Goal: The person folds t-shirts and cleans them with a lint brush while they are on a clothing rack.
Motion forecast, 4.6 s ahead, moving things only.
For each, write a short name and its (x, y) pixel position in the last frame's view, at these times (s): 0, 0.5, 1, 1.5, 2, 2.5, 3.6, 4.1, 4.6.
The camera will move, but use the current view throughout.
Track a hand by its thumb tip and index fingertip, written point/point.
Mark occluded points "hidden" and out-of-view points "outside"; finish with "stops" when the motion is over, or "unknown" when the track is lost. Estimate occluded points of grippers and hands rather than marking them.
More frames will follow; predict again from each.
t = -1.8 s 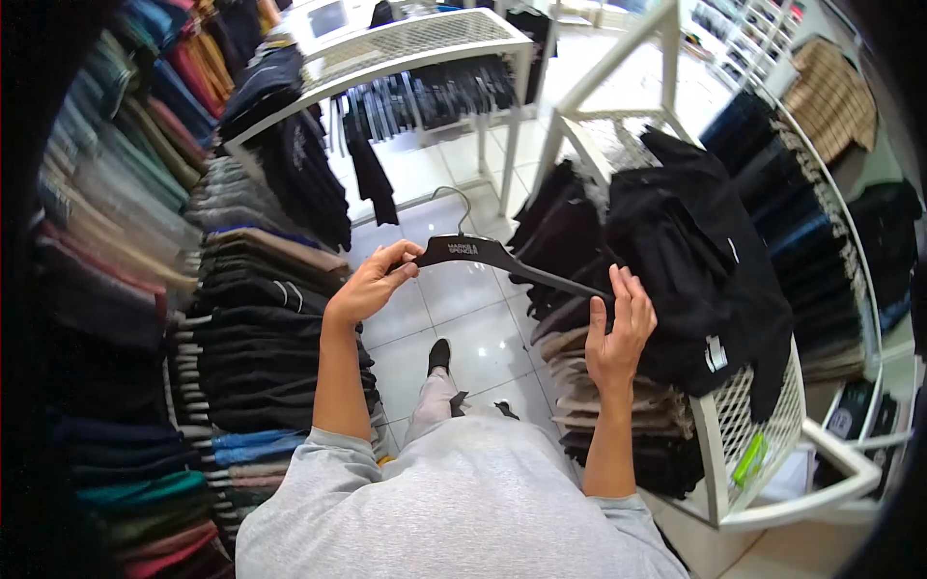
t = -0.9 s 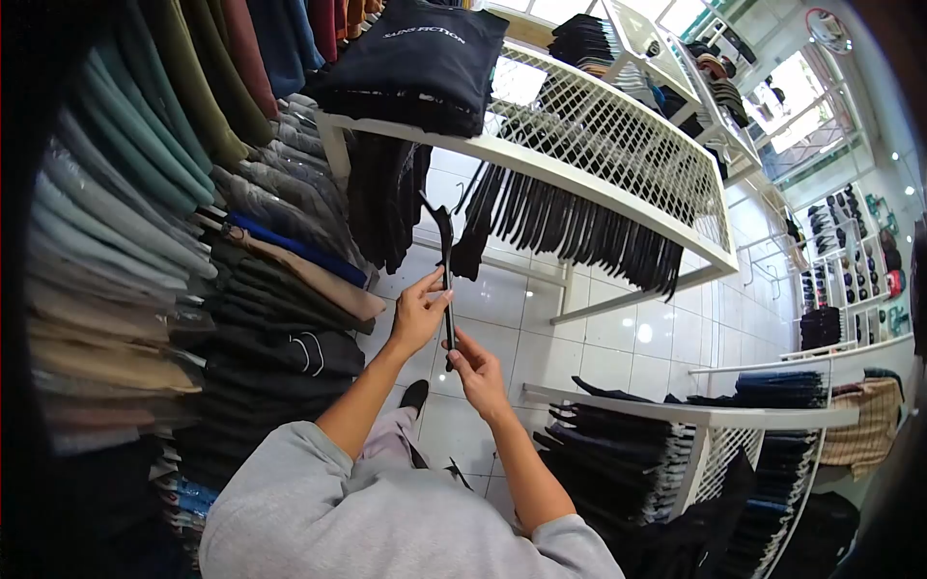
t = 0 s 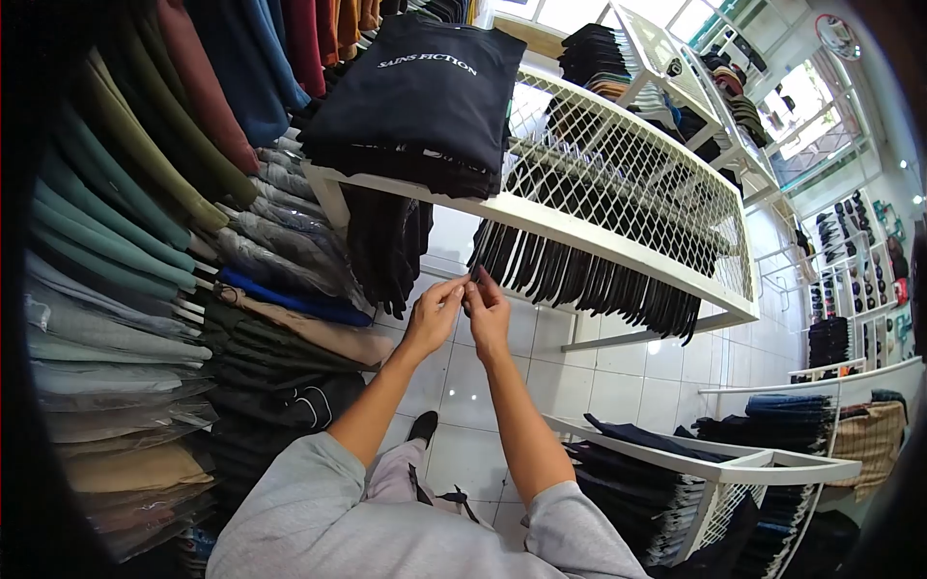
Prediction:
black GDTMS t-shirt: (724, 543) (724, 543) (724, 543) outside outside outside outside outside outside
left hand: (459, 288)/(465, 278) (503, 399)/(502, 390) (626, 571)/(627, 558) (694, 573)/(708, 559) (693, 550)/(687, 540) (668, 551)/(674, 540) (741, 547)/(745, 541) (759, 550)/(760, 547) outside
right hand: (466, 284)/(477, 269) (533, 439)/(532, 426) outside outside outside outside outside outside unknown

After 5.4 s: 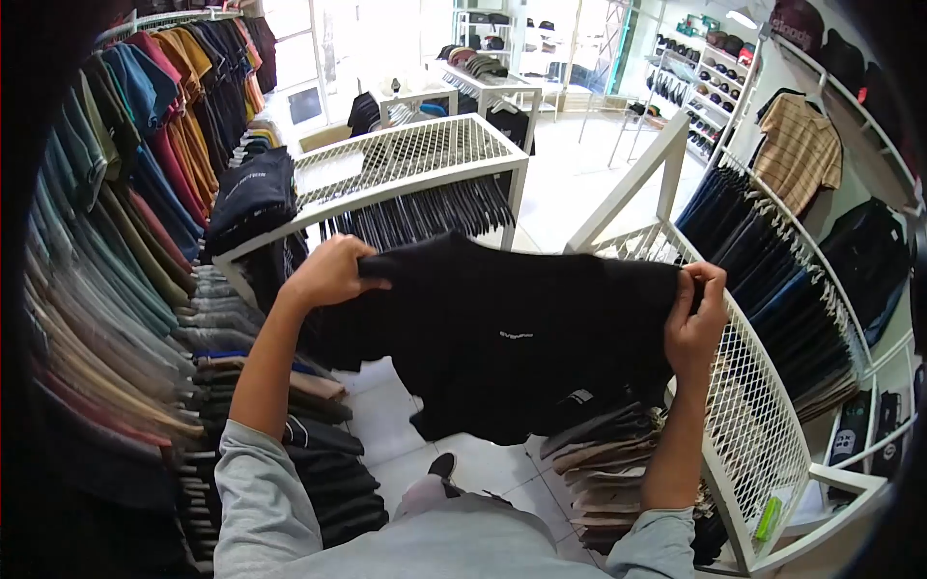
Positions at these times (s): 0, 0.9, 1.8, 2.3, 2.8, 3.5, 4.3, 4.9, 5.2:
black GDTMS t-shirt: (514, 336) (524, 312) (410, 211) (409, 246) (456, 283) (518, 271) (510, 276) (645, 388) (685, 407)
left hand: (384, 286)/(381, 271) (444, 164)/(461, 154) (382, 133)/(438, 129) (357, 149)/(414, 142) (437, 223)/(443, 194) (574, 193)/(569, 201) (495, 82)/(501, 92) (603, 120)/(599, 129) (674, 153)/(662, 164)
right hand: (684, 272)/(690, 272) (645, 372)/(656, 358) (444, 256)/(495, 214) (547, 277)/(504, 255) (531, 228)/(556, 223) (512, 323)/(522, 312) (629, 454)/(637, 447) (727, 534)/(732, 534) (805, 480)/(807, 483)

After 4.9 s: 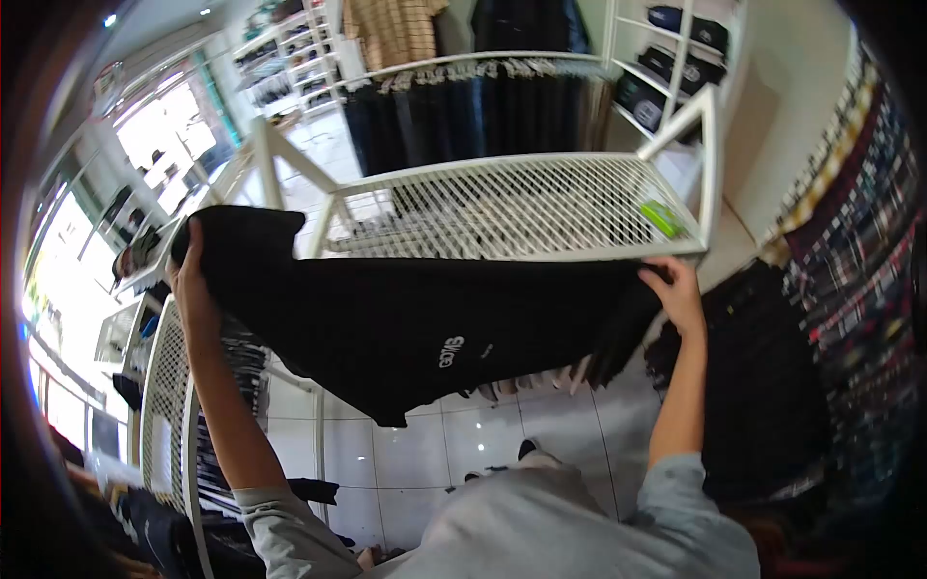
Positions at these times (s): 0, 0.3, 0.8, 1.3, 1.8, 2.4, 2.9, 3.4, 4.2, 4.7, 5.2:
black GDTMS t-shirt: (420, 318) (478, 274) (495, 275) (493, 270) (483, 278) (499, 230) (489, 202) (485, 199) (490, 212) (485, 233) (459, 247)
left hand: (189, 222)/(200, 224) (262, 160)/(268, 175) (371, 241)/(365, 257) (372, 239)/(366, 257) (367, 233)/(366, 246) (248, 158)/(254, 160) (247, 157)/(256, 153) (352, 102)/(347, 108) (350, 145)/(351, 149) (355, 224)/(351, 227) (364, 233)/(349, 232)
right hand: (642, 272)/(646, 266) (639, 173)/(644, 171) (586, 257)/(611, 240) (577, 245)/(588, 244) (589, 221)/(604, 221) (715, 158)/(706, 154) (693, 154)/(686, 157) (600, 107)/(604, 116) (607, 148)/(606, 138) (583, 188)/(578, 175) (389, 212)/(402, 201)

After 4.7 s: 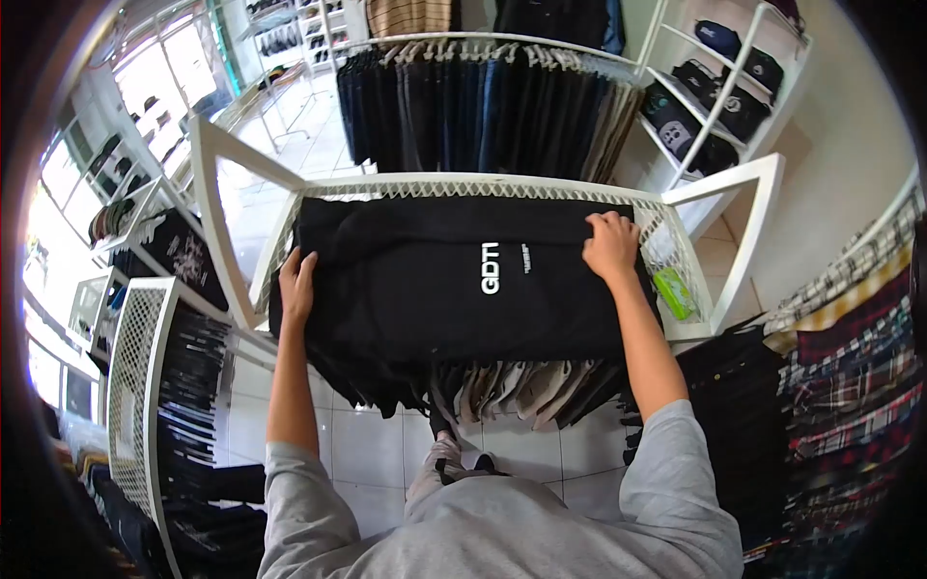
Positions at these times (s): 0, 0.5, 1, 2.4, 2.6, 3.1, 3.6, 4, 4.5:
black GDTMS t-shirt: (463, 282) (436, 290) (426, 286) (424, 278) (432, 281) (424, 282) (416, 278) (426, 287) (449, 300)
left hand: (311, 250)/(309, 248) (321, 260)/(307, 251) (307, 253)/(307, 257) (321, 210)/(313, 192) (345, 226)/(337, 205) (346, 227)/(327, 206) (290, 325)/(268, 308) (340, 367)/(338, 363) (347, 435)/(345, 416)
right hand: (593, 237)/(591, 221) (354, 233)/(373, 217) (380, 220)/(380, 226) (374, 214)/(384, 195) (371, 228)/(391, 199) (377, 226)/(396, 199) (377, 234)/(395, 205) (447, 341)/(449, 321) (587, 366)/(602, 337)

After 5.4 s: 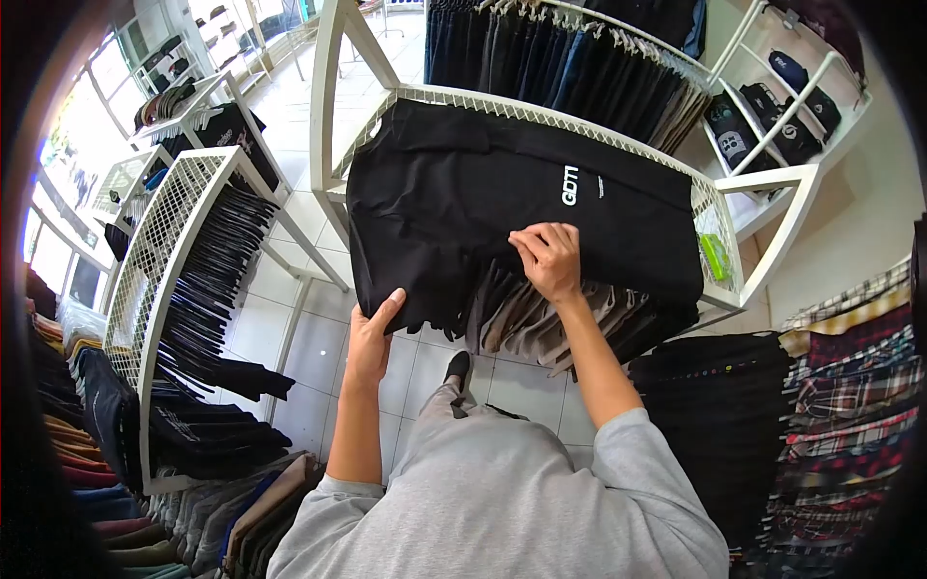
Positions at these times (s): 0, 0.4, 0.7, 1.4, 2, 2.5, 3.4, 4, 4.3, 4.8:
black GDTMS t-shirt: (514, 203) (528, 205) (547, 207) (568, 188) (550, 169) (498, 155) (471, 162) (482, 162) (484, 172) (492, 179)
left hand: (397, 292)/(400, 281) (396, 284)/(399, 274) (393, 239)/(400, 228) (355, 149)/(375, 143) (446, 46)/(456, 61) (379, 167)/(343, 168) (389, 172)/(372, 162) (393, 171)/(376, 163) (394, 172)/(372, 174) (379, 186)/(363, 185)
right hand: (514, 241)/(517, 236) (550, 335)/(548, 323) (550, 282)/(567, 257) (706, 292)/(710, 279) (687, 211)/(700, 195) (483, 132)/(496, 124) (363, 128)/(381, 133) (390, 142)/(386, 145) (381, 121)/(380, 122) (379, 106)/(377, 100)

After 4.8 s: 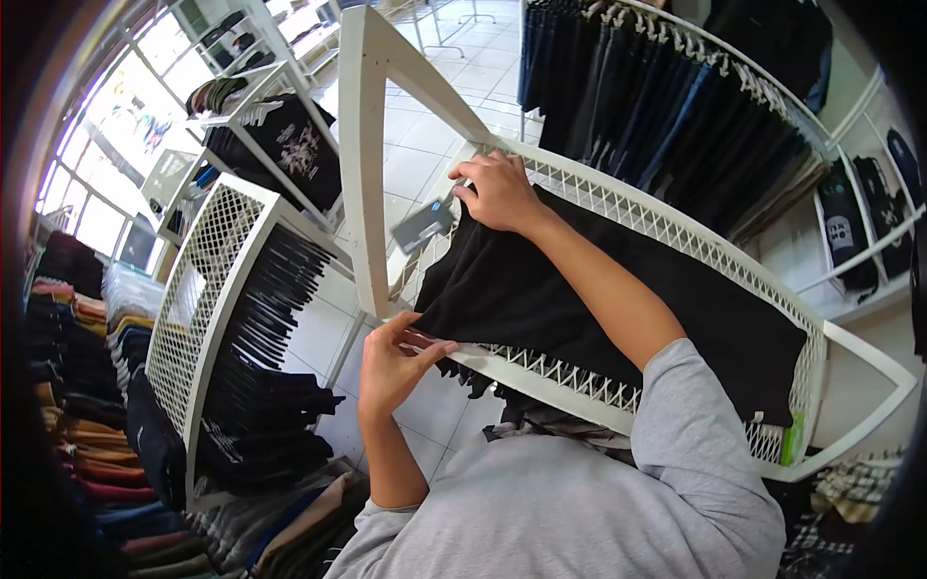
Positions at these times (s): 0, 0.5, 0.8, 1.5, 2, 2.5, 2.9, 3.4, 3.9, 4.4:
black GDTMS t-shirt: (594, 297) (613, 294) (614, 290) (620, 289) (624, 304) (624, 304) (624, 304) (622, 306) (608, 290) (605, 291)
green lint brush: (792, 439) (792, 439) (792, 439) (792, 439) (792, 439) (792, 439) (794, 430) (804, 412) (818, 424) (818, 424)
left hand: (451, 344)/(430, 328) (438, 293)/(428, 290) (439, 279)/(435, 280) (488, 277)/(475, 255) (528, 310)/(529, 290) (577, 339)/(584, 305) (677, 431)/(693, 408) (763, 439)/(775, 423) (778, 431)/(785, 417) (777, 434)/(783, 423)
right hand: (457, 189)/(456, 176) (522, 227)/(539, 208) (541, 220)/(566, 195) (612, 244)/(619, 227) (564, 341)/(567, 320) (738, 423)/(761, 414) (784, 435)/(805, 422) (793, 417)/(814, 399) (790, 327)/(794, 319) (790, 327)/(794, 317)

